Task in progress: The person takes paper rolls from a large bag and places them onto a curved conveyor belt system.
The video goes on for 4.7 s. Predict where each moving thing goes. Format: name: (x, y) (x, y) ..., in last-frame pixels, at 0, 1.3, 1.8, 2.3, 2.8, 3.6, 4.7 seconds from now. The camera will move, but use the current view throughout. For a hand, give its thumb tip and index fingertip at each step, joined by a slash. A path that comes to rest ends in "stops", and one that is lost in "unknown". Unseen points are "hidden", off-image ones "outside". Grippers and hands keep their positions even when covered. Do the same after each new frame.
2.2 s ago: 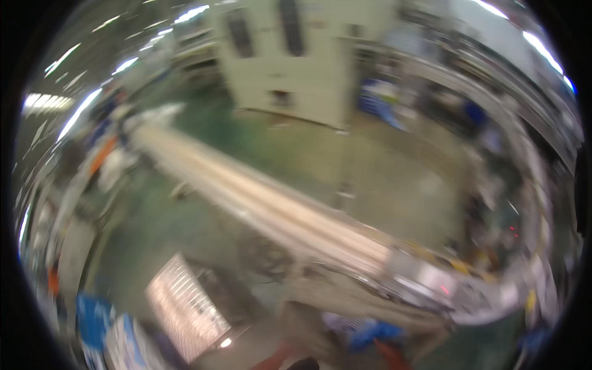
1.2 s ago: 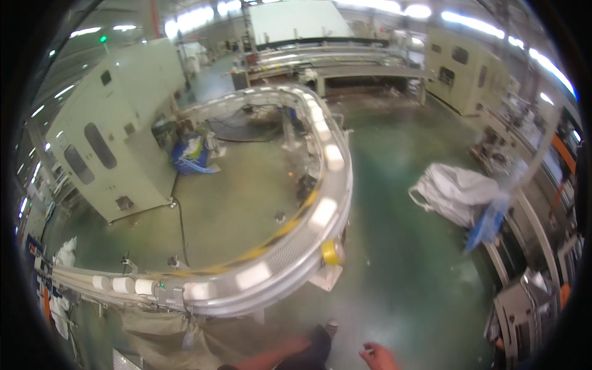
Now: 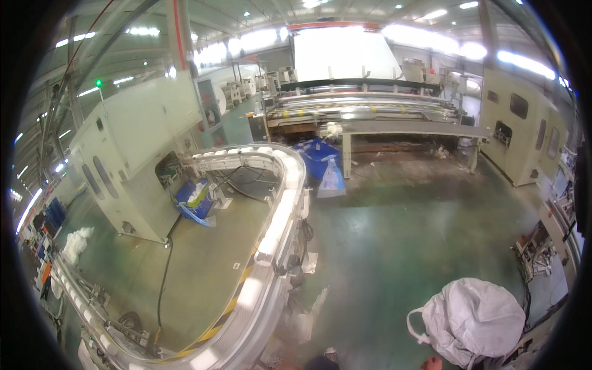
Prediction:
left hand: (306, 369)/(301, 369) outside unknown
right hand: (424, 361)/(425, 361) (356, 346)/(358, 344) (344, 369)/(348, 368) outside outside unknown

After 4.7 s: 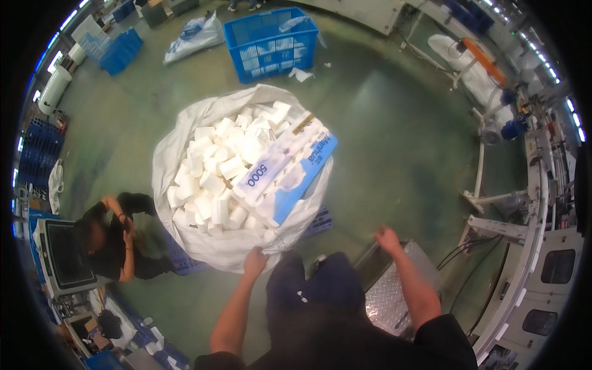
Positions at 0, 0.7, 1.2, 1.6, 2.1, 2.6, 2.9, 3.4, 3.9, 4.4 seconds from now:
blue and white plastic pack of paper rolls: (285, 170) (287, 163) (290, 162) (291, 161) (321, 166) (375, 251) (400, 275) (401, 297) (393, 295) (395, 299)
left hand: (266, 255)/(259, 249) (281, 173)/(280, 166) (275, 165)/(274, 166) (282, 162)/(276, 162) (297, 176)/(292, 168) (374, 229)/(376, 225) (415, 269)/(418, 270) (409, 301)/(409, 300) (367, 276)/(367, 275) (362, 241)/(363, 235)
right hand: (374, 234)/(378, 228) (302, 167)/(295, 165) (300, 177)/(299, 176) (309, 176)/(311, 175) (330, 205)/(335, 209) (347, 272)/(343, 279) (370, 286)/(360, 287) (386, 293)/(379, 291) (375, 297)/(373, 298) (346, 316)/(342, 316)

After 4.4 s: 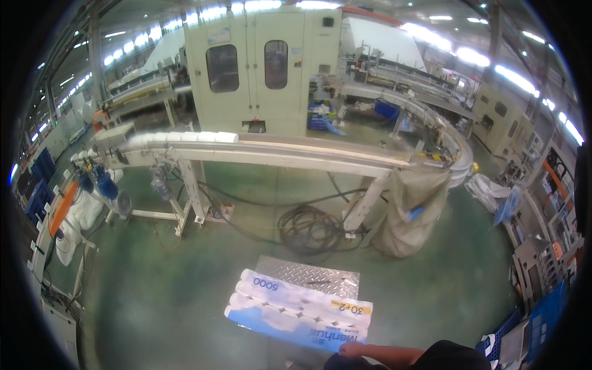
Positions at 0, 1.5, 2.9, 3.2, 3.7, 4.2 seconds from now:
left hand: outside (335, 332)/(334, 327) (356, 323)/(353, 325) (358, 325)/(354, 330) (353, 333)/(348, 334) (339, 318)/(320, 323)
right hand: (338, 354)/(340, 353) (335, 309)/(336, 304) (341, 302)/(345, 300) (344, 288)/(347, 287) (342, 284)/(344, 281) (337, 308)/(326, 298)

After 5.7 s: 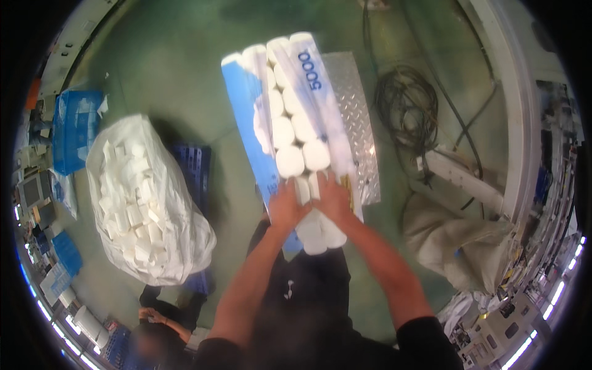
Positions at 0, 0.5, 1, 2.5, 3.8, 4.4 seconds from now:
white paper roll: (320, 186) (325, 190) (372, 207) (505, 317) (510, 256) (526, 244)
white paper roll: (298, 191) (292, 204) (261, 238) (487, 340) (538, 241) (523, 221)
left hand: (306, 206)/(291, 178) (299, 221)/(279, 189) (253, 266)/(221, 242) (475, 340)/(501, 327) (531, 259)/(549, 224) (519, 239)/(534, 208)
right hand: (317, 201)/(322, 173) (325, 210)/(331, 178) (392, 240)/(417, 187) (494, 330)/(501, 314) (510, 278)/(509, 266) (525, 262)/(524, 252)

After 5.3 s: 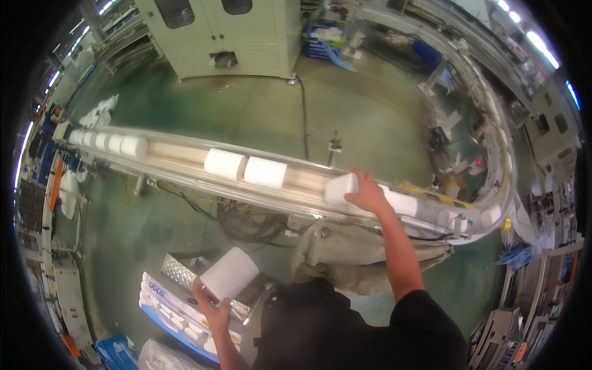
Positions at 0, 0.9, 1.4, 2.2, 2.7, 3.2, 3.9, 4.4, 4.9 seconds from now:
white paper roll: (228, 275) (242, 271) (327, 224) (356, 200) (377, 190) (378, 192) hidden hidden hidden
left hand: (225, 302)/(198, 279) (213, 283)/(219, 263) (232, 270)/(246, 260) (229, 274)/(241, 271) (231, 275)/(242, 272) (233, 283)/(241, 280) (244, 342)/(245, 343) (230, 337)/(218, 342) (227, 336)/(211, 334)
right hand: (349, 198)/(356, 171) (269, 269)/(244, 251) (339, 241)/(344, 215) (368, 220)/(358, 206) (388, 211)/(379, 198) (387, 192)/(393, 192) (246, 312)/(241, 302) (208, 335)/(193, 331) (202, 332)/(186, 324)

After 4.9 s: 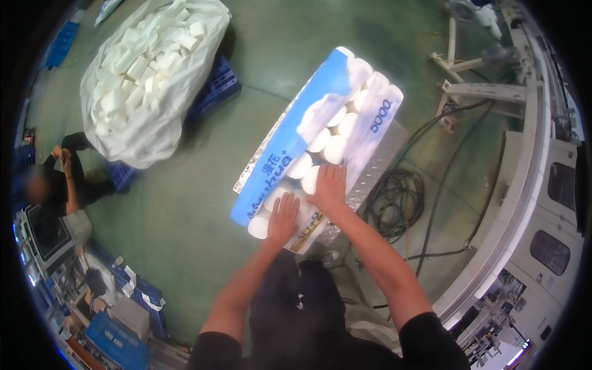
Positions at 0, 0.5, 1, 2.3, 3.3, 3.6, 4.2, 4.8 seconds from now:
white paper roll: (315, 180) (384, 218) (461, 311) (440, 359) (432, 338) (464, 347) (464, 347) hidden
white paper roll: (296, 205) (298, 204) (342, 264) outside (439, 363) outside (430, 357) (457, 331)
left hand: (296, 225)/(298, 199) (297, 219)/(308, 195) (329, 265)/(314, 235) (453, 366)/(482, 346) (430, 342)/(434, 327) (427, 342)/(416, 338) (400, 328)/(389, 315) (273, 249)/(255, 241)
right hand: (310, 195)/(324, 167) (378, 249)/(414, 220) (456, 324)/(448, 308) (426, 368)/(431, 352) (428, 345)/(421, 343) (403, 369)/(431, 357) (421, 353)/(421, 347) (403, 293)/(410, 281)

